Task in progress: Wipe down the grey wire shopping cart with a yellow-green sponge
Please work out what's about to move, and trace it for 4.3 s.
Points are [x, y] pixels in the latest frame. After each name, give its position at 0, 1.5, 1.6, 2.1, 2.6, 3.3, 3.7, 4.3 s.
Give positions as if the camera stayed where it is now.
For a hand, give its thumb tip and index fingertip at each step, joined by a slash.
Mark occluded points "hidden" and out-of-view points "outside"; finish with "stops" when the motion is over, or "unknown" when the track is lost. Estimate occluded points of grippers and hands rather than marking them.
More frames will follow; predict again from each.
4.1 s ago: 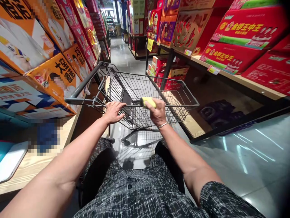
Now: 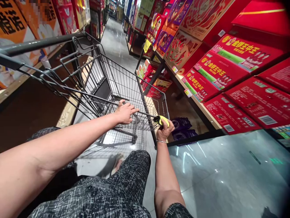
grey wire shopping cart: [116, 97] [115, 89] [113, 88] [111, 84] [105, 81] [99, 84] [96, 85] [93, 85]
yellow-green sponge: [163, 121] [149, 111] [146, 111] [126, 123] [121, 113] [126, 109] [102, 121] [104, 134]
left hand: [132, 118]/[138, 111] [124, 107]/[132, 98] [127, 110]/[134, 101] [119, 111]/[129, 105] [110, 111]/[121, 105] [97, 114]/[110, 110] [90, 113]/[102, 112] [97, 112]/[98, 113]
right hand: [162, 126]/[160, 121] [151, 117]/[151, 109] [148, 116]/[147, 108] [127, 127]/[122, 124] [125, 121]/[117, 116] [128, 120]/[126, 107] [104, 126]/[95, 124] [107, 139]/[99, 138]

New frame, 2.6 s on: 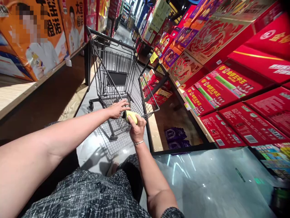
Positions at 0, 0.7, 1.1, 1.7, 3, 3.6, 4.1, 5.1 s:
grey wire shopping cart: [120, 86] [115, 88] [113, 89] [112, 89] [107, 93] [112, 93] stops
yellow-green sponge: [130, 116] [135, 114] [114, 121] [109, 134] [124, 117] [103, 119] [98, 137] [120, 126]
left hand: [119, 114]/[130, 109] [109, 114]/[120, 112] [103, 113]/[114, 113] [111, 113]/[110, 114] [83, 109]/[92, 106] [96, 113]/[101, 110] [97, 118]/[98, 119] [96, 119]/[92, 121]
right hand: [133, 124]/[127, 118] [135, 124]/[135, 112] [114, 126]/[107, 124] [111, 139]/[104, 137] [126, 124]/[120, 117] [103, 125]/[97, 122] [98, 139]/[95, 141] [120, 131]/[116, 130]

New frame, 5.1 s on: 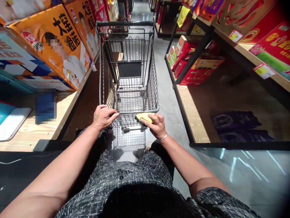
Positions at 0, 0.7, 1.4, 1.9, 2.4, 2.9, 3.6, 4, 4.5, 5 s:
grey wire shopping cart: [129, 84] [123, 85] [121, 84] [124, 84] [134, 85] [141, 85] [138, 84] stops
yellow-green sponge: [144, 117] [132, 124] [151, 94] [155, 101] [157, 105] [135, 121] [145, 107] [163, 81] [140, 102] [126, 123]
left hand: [119, 114]/[116, 115] [113, 115]/[112, 115] [122, 120]/[122, 114] [125, 118]/[127, 113] [121, 105]/[120, 105] [119, 98]/[118, 99] [132, 116]/[137, 109] [130, 116]/[129, 114] [122, 110]/[123, 114] [119, 107]/[114, 111]
right hand: [145, 122]/[140, 121] [138, 128]/[131, 125] [157, 96]/[150, 95] [159, 102]/[155, 104] [158, 113]/[158, 100] [138, 127]/[132, 124] [152, 117]/[143, 108] [167, 90]/[161, 82] [145, 110]/[139, 102] [129, 127]/[124, 126]

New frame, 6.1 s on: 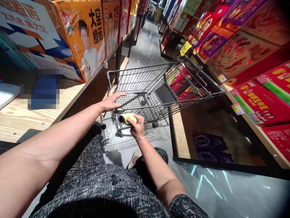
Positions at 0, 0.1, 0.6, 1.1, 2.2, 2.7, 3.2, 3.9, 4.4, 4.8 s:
grey wire shopping cart: [154, 94] [156, 94] [159, 100] [160, 101] [156, 99] [157, 98] [157, 96] stops
yellow-green sponge: [128, 119] [128, 111] [178, 104] [131, 102] [128, 122] [154, 102] [136, 114] [154, 94] [192, 109] [147, 108]
left hand: [118, 105]/[126, 96] [119, 105]/[126, 95] [119, 100]/[124, 90] [124, 103]/[124, 108] [128, 98]/[131, 102] [128, 96]/[130, 95] [131, 104]/[136, 97] [141, 104]/[145, 98] [139, 102]/[144, 97] [141, 105]/[150, 99]
right hand: [131, 122]/[126, 119] [131, 116]/[126, 112] [180, 112]/[175, 102] [136, 112]/[129, 103] [130, 125]/[126, 123] [151, 109]/[149, 104] [137, 118]/[133, 116] [155, 105]/[152, 94] [189, 118]/[188, 107] [149, 114]/[145, 110]

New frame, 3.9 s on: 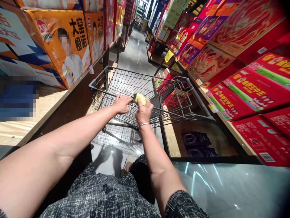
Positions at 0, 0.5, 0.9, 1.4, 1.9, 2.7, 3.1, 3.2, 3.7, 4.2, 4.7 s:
yellow-green sponge: [140, 99] [175, 111] [135, 111] [142, 118] [138, 121] [147, 119] [152, 120] [167, 117] [172, 112] [197, 114] [190, 121]
left hand: [128, 108]/[132, 102] [127, 106]/[131, 102] [128, 109]/[137, 103] [129, 109]/[135, 103] [136, 113]/[144, 105] [140, 111]/[147, 103] [137, 109]/[144, 101] [136, 108]/[142, 101] [147, 115]/[155, 105] [148, 118]/[156, 109] [147, 117]/[150, 107]
right hand: [142, 109]/[139, 98] [173, 119]/[171, 109] [138, 117]/[134, 114] [144, 121]/[141, 118] [138, 125]/[135, 122] [147, 125]/[144, 121] [155, 125]/[151, 122] [168, 123]/[165, 119] [167, 120]/[168, 112] [200, 122]/[194, 113] [198, 133]/[187, 119]

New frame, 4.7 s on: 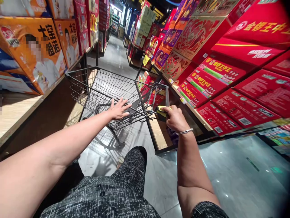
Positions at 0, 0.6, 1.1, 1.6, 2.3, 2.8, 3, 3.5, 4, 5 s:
grey wire shopping cart: [120, 102] [117, 99] [115, 98] [113, 98] [112, 100] [115, 100] [116, 99] [117, 100] [114, 96] [111, 100]
yellow-green sponge: [162, 111] [143, 110] [115, 97] [157, 96] [124, 115] [169, 101] [158, 112] [151, 104] [144, 104] [127, 105]
left hand: [129, 114]/[131, 105] [118, 103]/[115, 98] [115, 109]/[115, 95] [106, 102]/[106, 93] [102, 96]/[106, 87] [123, 124]/[125, 118] [124, 125]/[128, 117] [118, 122]/[126, 117] [103, 111]/[112, 100] [113, 103]/[116, 94]
right hand: [169, 118]/[161, 110] [147, 123]/[140, 111] [125, 99]/[113, 96] [150, 94]/[153, 92] [134, 125]/[119, 114] [168, 106]/[174, 98] [152, 116]/[165, 111] [156, 106]/[150, 100] [157, 102]/[153, 99] [135, 109]/[126, 102]

